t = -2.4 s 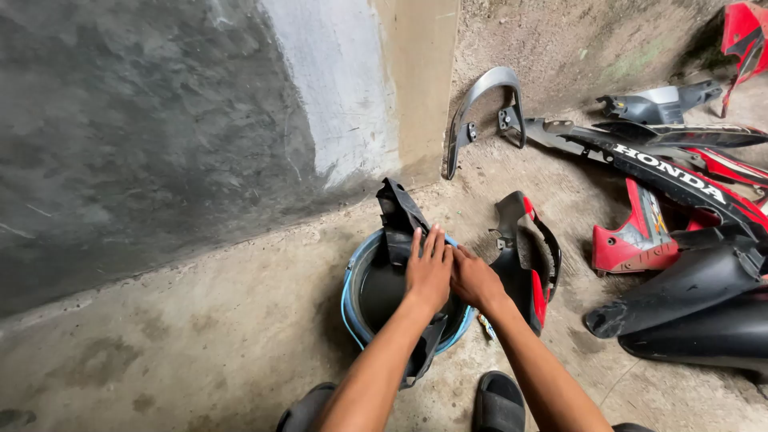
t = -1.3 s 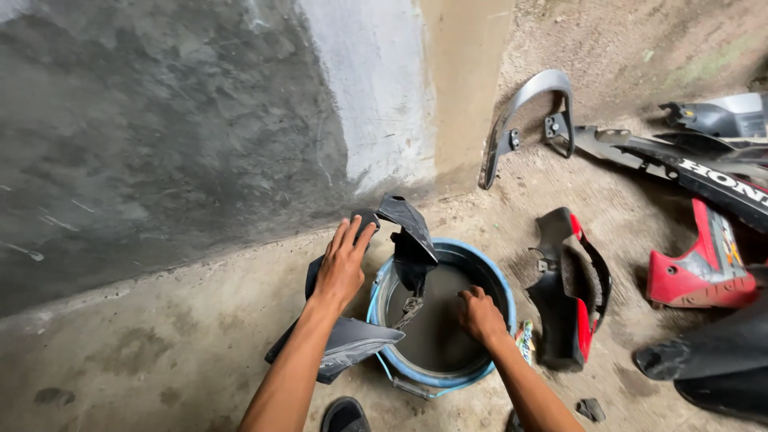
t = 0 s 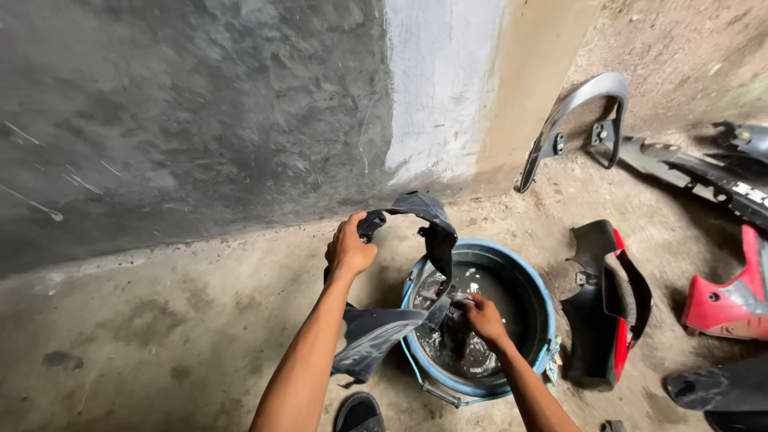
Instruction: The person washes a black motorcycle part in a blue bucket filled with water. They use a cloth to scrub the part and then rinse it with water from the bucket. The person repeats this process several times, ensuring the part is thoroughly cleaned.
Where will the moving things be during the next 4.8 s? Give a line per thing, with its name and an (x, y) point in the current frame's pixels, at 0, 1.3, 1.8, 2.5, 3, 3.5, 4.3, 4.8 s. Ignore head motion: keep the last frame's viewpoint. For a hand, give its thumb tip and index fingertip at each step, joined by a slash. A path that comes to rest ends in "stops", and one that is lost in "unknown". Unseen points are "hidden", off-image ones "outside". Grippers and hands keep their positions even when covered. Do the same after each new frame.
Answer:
black plastic motorcycle cover: (390, 282) (406, 238) (402, 231) (407, 250) (412, 269) (415, 251) (416, 250) (410, 261)
light gray cloth: (463, 305) (467, 269) (434, 285) (471, 325) (499, 307) (448, 300) (469, 323) hidden
left hand: (362, 249)/(363, 215) (383, 236)/(355, 199) (385, 245)/(338, 223) (390, 250)/(342, 226) (374, 240)/(345, 240) (384, 236)/(381, 239) (400, 249)/(396, 242) (394, 259)/(379, 247)
right hand: (467, 303)/(462, 294) (466, 277)/(469, 258) (417, 320)/(421, 273) (464, 334)/(458, 323) (493, 307)/(492, 297) (426, 358)/(427, 301) (466, 329)/(476, 312) (490, 300)/(480, 296)

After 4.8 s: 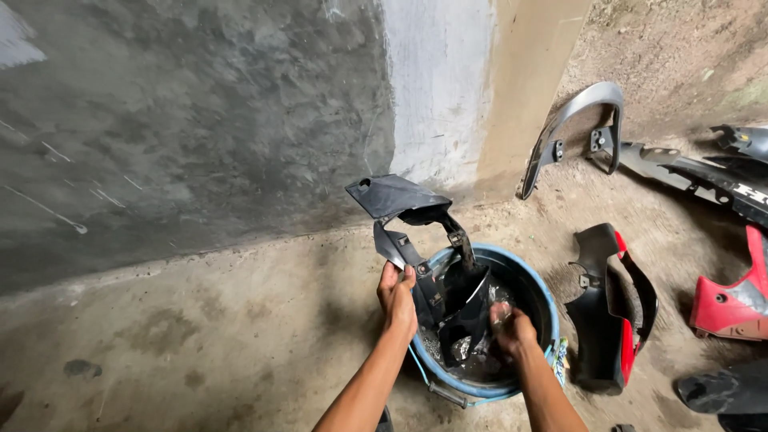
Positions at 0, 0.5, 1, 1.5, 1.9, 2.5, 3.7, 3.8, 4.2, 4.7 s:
black plastic motorcycle cover: (430, 266) (430, 273) (437, 258) (444, 233) (469, 274) (462, 284) (461, 265) (462, 268) (461, 274) (460, 279)
left hand: (413, 265)/(398, 252) (417, 268)/(393, 251) (421, 256)/(398, 247) (453, 258)/(431, 243) (463, 306)/(455, 289) (459, 305)/(449, 292) (460, 295)/(462, 263) (460, 295)/(462, 265) (460, 299)/(451, 266) (457, 299)/(449, 273)
right hand: (511, 307)/(501, 302) (402, 227)/(400, 235) (447, 299)/(446, 284) (474, 279)/(465, 269) (499, 293)/(486, 285) (500, 332)/(497, 342) (453, 317)/(451, 309) (451, 316)/(449, 308) (460, 313)/(459, 300) (489, 316)/(491, 301)

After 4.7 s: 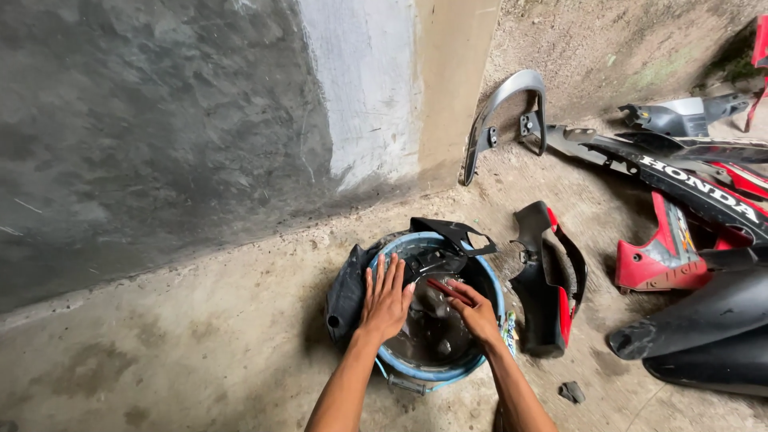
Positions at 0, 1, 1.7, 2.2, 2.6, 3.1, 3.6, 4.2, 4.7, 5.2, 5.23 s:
black plastic motorcycle cover: (414, 266) (413, 264) (413, 265) (416, 265) (416, 265) (422, 272) (422, 281) stops
left hand: (413, 286)/(403, 262) (417, 285)/(415, 288) (414, 284)/(411, 302) (409, 282)/(421, 286) (423, 296)/(409, 250) (438, 298)/(413, 259) (431, 321)/(421, 272) (435, 326)/(424, 277) (436, 323)/(422, 274) (436, 317)/(424, 271) (435, 316)/(424, 272)
right hand: (445, 299)/(446, 284) (432, 298)/(419, 290) (421, 304)/(418, 284) (414, 308)/(414, 283) (458, 325)/(453, 328) (495, 290)/(488, 278) (437, 301)/(445, 273) (456, 274)/(466, 255) (454, 269)/(465, 253) stops

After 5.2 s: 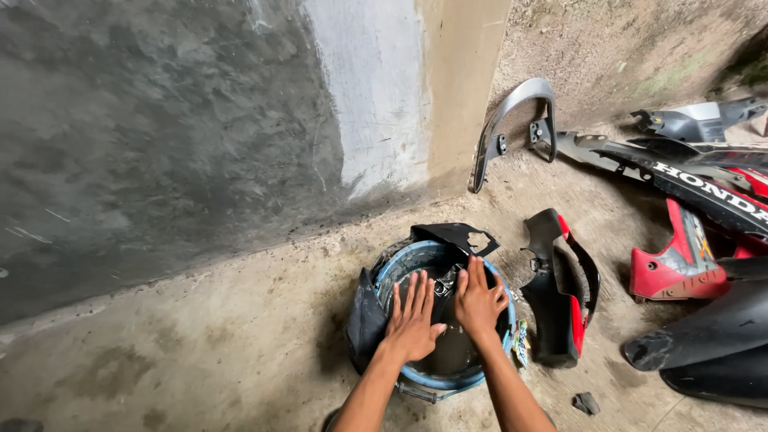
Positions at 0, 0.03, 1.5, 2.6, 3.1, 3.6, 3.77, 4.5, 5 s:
left hand: (444, 325)/(431, 279) (443, 324)/(432, 280) (441, 327)/(434, 289) (427, 328)/(434, 291) (431, 328)/(435, 290) (437, 326)/(434, 290) stops
right hand: (463, 273)/(473, 256) (461, 274)/(472, 257) (461, 275)/(473, 259) (439, 304)/(446, 281) (440, 300)/(446, 277) (447, 289)/(452, 266) (455, 277)/(462, 257) (447, 284)/(449, 263) (440, 282)/(441, 261)

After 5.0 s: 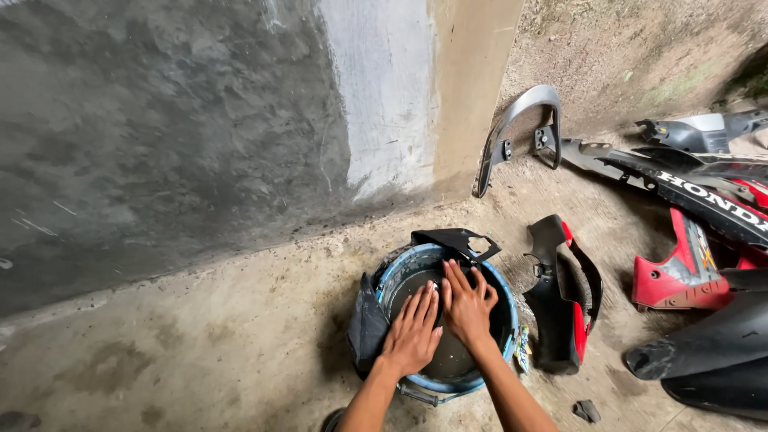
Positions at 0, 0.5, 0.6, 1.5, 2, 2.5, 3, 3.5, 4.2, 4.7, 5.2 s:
black plastic motorcycle cover: (434, 290) (434, 289) (432, 288) (430, 287) (433, 288) (431, 285) (430, 288) (431, 289) (430, 287) (433, 279) (456, 306)
left hand: (441, 329)/(437, 293) (440, 329)/(435, 291) (437, 329)/(435, 291) (440, 329)/(437, 293) (445, 341)/(437, 291) (440, 336)/(436, 288) (439, 335)/(433, 289) (444, 337)/(436, 292) (442, 335)/(429, 288) (433, 325)/(436, 284) (464, 362)/(469, 314)
right hand: (444, 284)/(446, 264) (443, 281)/(443, 263) (441, 294)/(441, 272) (441, 298)/(436, 273) (451, 299)/(440, 276) (451, 300)/(442, 277) (456, 312)/(448, 286) (456, 308)/(447, 284) (443, 290)/(435, 269) (459, 312)/(454, 284) (488, 339)/(488, 313)

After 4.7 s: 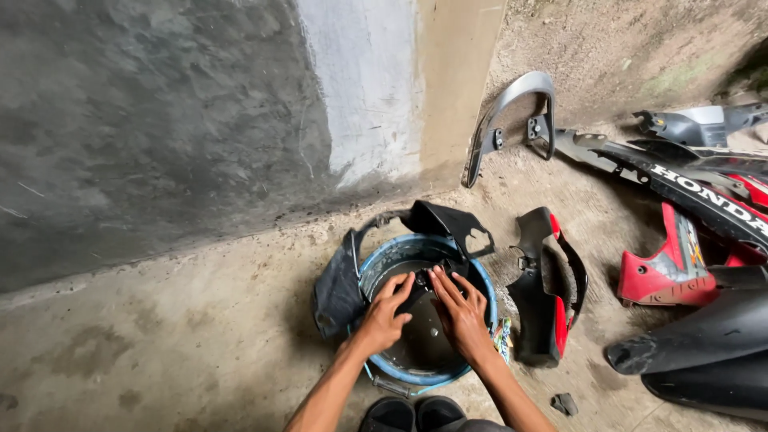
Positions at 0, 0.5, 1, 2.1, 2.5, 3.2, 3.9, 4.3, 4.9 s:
black plastic motorcycle cover: (410, 269) (429, 297) (431, 304) (445, 299) stops
left hand: (410, 315)/(413, 274) (435, 355)/(441, 306) (435, 364)/(440, 313) (463, 367)/(447, 305) (467, 374)/(451, 309) (461, 365)/(447, 306) (463, 369)/(449, 307) stops
right hand: (435, 304)/(430, 275) (460, 331)/(461, 305) (461, 345)/(471, 314) (466, 338)/(464, 304) (479, 327)/(479, 295) (477, 322)/(476, 293) (490, 325)/(485, 308) (494, 329)/(486, 312) (485, 332)/(476, 322)

